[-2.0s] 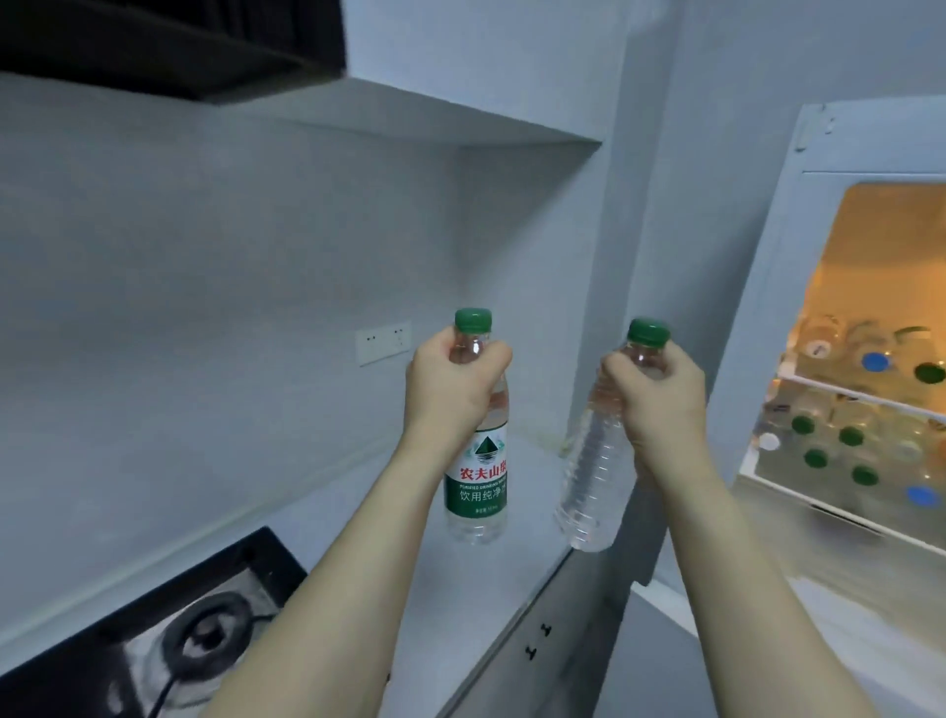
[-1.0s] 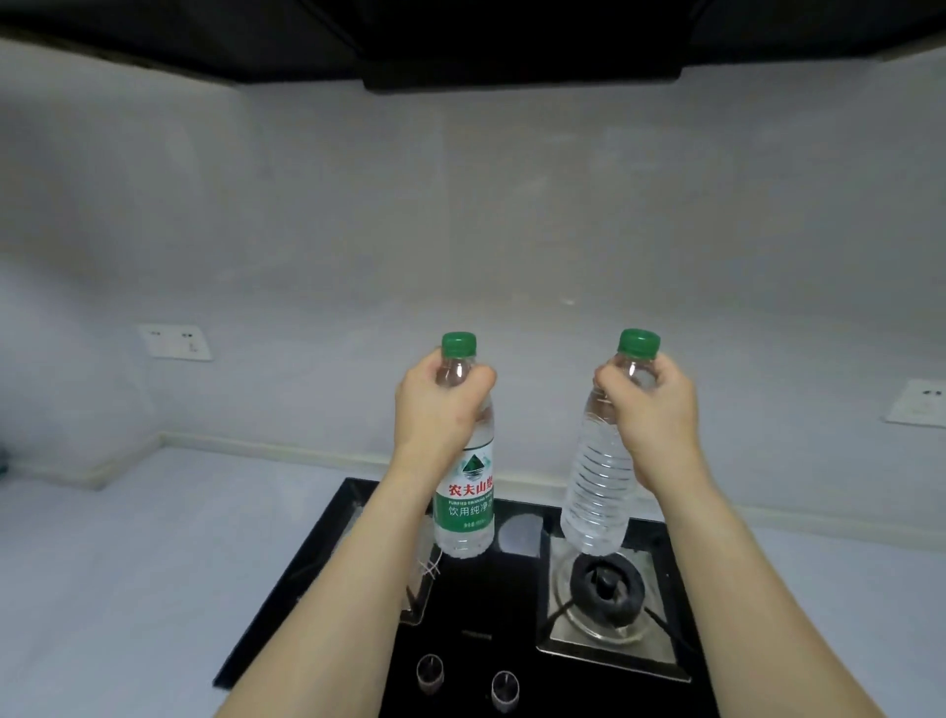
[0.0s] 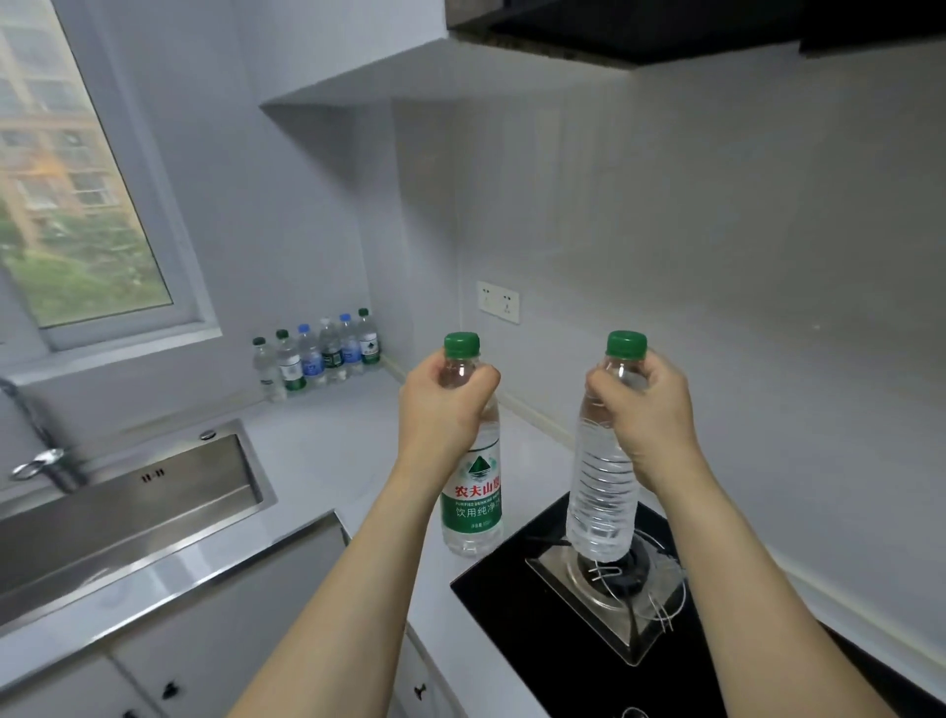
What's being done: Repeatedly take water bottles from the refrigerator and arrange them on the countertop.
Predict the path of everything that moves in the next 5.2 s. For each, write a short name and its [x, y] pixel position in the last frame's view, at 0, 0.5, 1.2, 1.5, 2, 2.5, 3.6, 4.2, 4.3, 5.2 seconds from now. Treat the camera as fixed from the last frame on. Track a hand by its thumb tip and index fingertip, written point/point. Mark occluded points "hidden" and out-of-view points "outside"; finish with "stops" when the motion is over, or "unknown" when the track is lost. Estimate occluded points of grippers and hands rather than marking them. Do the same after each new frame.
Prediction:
green-capped water bottle with green and white label: [470, 452] [325, 425] [232, 396] [243, 371] [280, 335] [287, 324] [340, 345] [357, 347] stops
green-capped clear bottle without label: [609, 452] [428, 410] [315, 375] [318, 348] [345, 316] [343, 308] [358, 321] [365, 323] [365, 326] [367, 332]
left hand: [488, 373]/[482, 381] [326, 353]/[327, 358] [232, 328]/[239, 326] [245, 313]/[252, 309] [281, 288]/[284, 285] [290, 281]/[291, 282] [343, 320]/[341, 316] [359, 327]/[356, 327] [358, 327]/[355, 327] [357, 319]/[348, 314]
right hand: [590, 378]/[595, 371] [417, 353]/[420, 349] [312, 330]/[311, 324] [316, 309]/[316, 303] [342, 286]/[344, 286] [339, 282]/[344, 284] [354, 311]/[356, 305] [361, 318]/[361, 310] [362, 321]/[361, 313] [369, 311]/[383, 306]

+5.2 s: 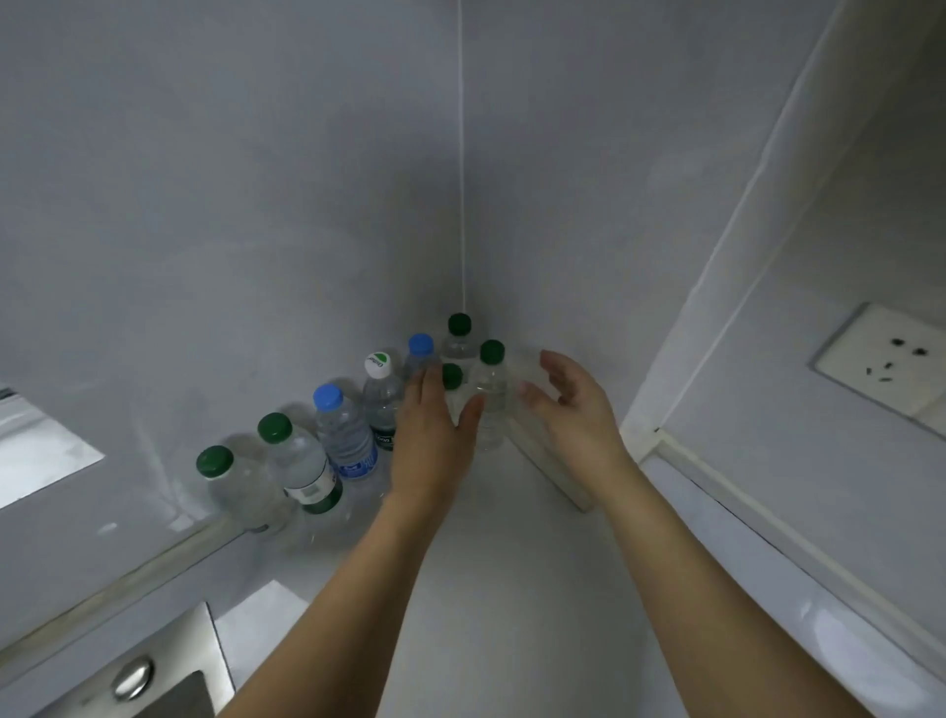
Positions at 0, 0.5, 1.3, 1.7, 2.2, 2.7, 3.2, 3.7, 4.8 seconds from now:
left hand: [482, 392]/[446, 363] [775, 486]/[729, 395] unknown
right hand: [518, 378]/[541, 345] [935, 545]/outside unknown

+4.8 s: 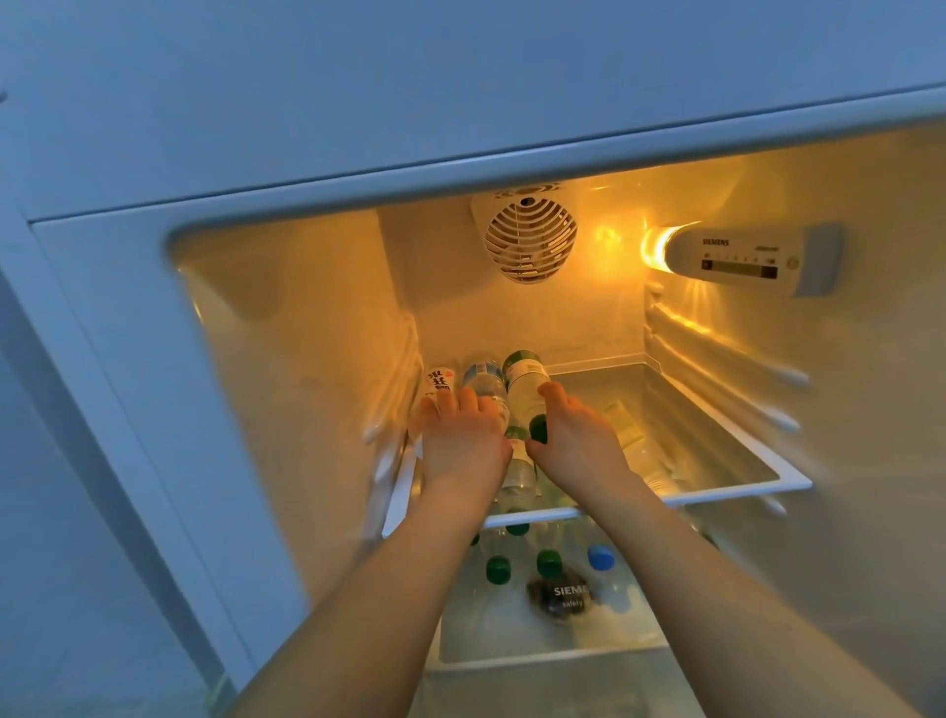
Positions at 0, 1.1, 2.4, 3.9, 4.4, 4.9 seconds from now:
blue-capped water bottle with blue label: [485, 391] [499, 375] outside hidden hidden hidden
green-capped water bottle with green and white label: [528, 392] [621, 374] outside hidden hidden hidden
left hand: [503, 430]/[479, 409] [514, 290]/[489, 286] [275, 589]/[273, 583] unknown
right hand: [527, 434]/[542, 385] [590, 287]/[596, 299] [484, 542]/[507, 521] unknown

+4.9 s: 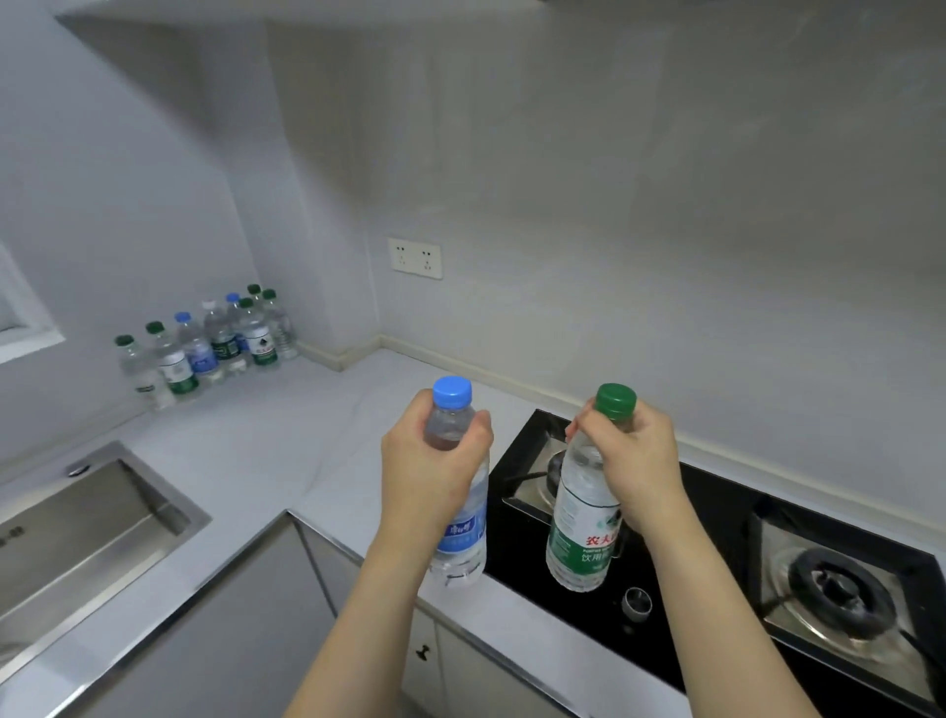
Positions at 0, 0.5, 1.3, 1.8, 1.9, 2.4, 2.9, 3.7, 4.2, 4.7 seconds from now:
blue-capped water bottle with blue label: [458, 486] [369, 402] [354, 322] [265, 310] [243, 309] [164, 313] [175, 327] [196, 350] [210, 355] [211, 356]
green-capped water bottle with green and white label: [590, 491] [464, 399] [417, 322] [331, 306] [309, 306] [224, 312] [215, 326] [220, 331] [235, 342] [235, 343]
left hand: [482, 416]/[466, 425] [386, 355]/[375, 364] [365, 292]/[359, 294] [279, 286]/[275, 288] [256, 285]/[252, 287] [178, 299]/[171, 298] [196, 328]/[182, 320] [216, 363]/[196, 348] [225, 369]/[208, 366] [226, 371]/[204, 379]
right hand: [577, 420]/[576, 428] [455, 350]/[452, 358] [410, 293]/[410, 302] [326, 281]/[330, 290] [304, 281]/[310, 290] [222, 296]/[223, 294] [209, 319]/[214, 319] [214, 335]/[232, 324] [237, 359]/[247, 357] [256, 358]/[276, 351]

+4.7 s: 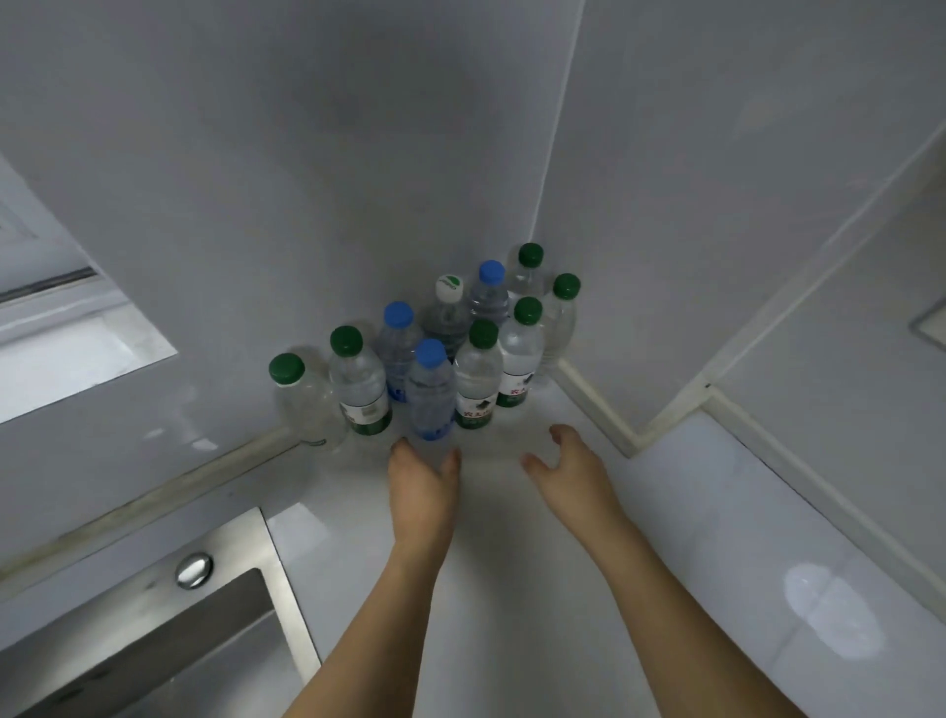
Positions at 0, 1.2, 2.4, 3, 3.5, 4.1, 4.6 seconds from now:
left hand: [456, 447]/[411, 438] outside unknown
right hand: [523, 450]/[551, 423] outside unknown

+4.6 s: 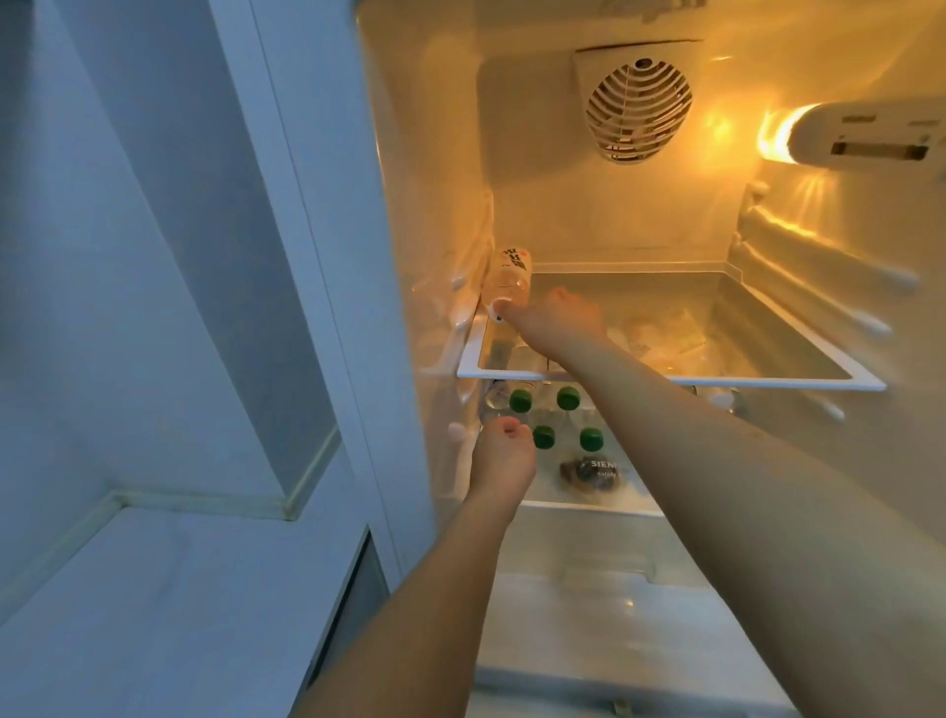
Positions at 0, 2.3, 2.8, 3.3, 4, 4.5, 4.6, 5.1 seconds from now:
green-capped water bottle with green and white label: [525, 382] hidden [392, 604] outside hidden hidden hidden hidden
white-capped bottle with red lettering: [508, 281] hidden [568, 335] [126, 702] hidden hidden hidden hidden

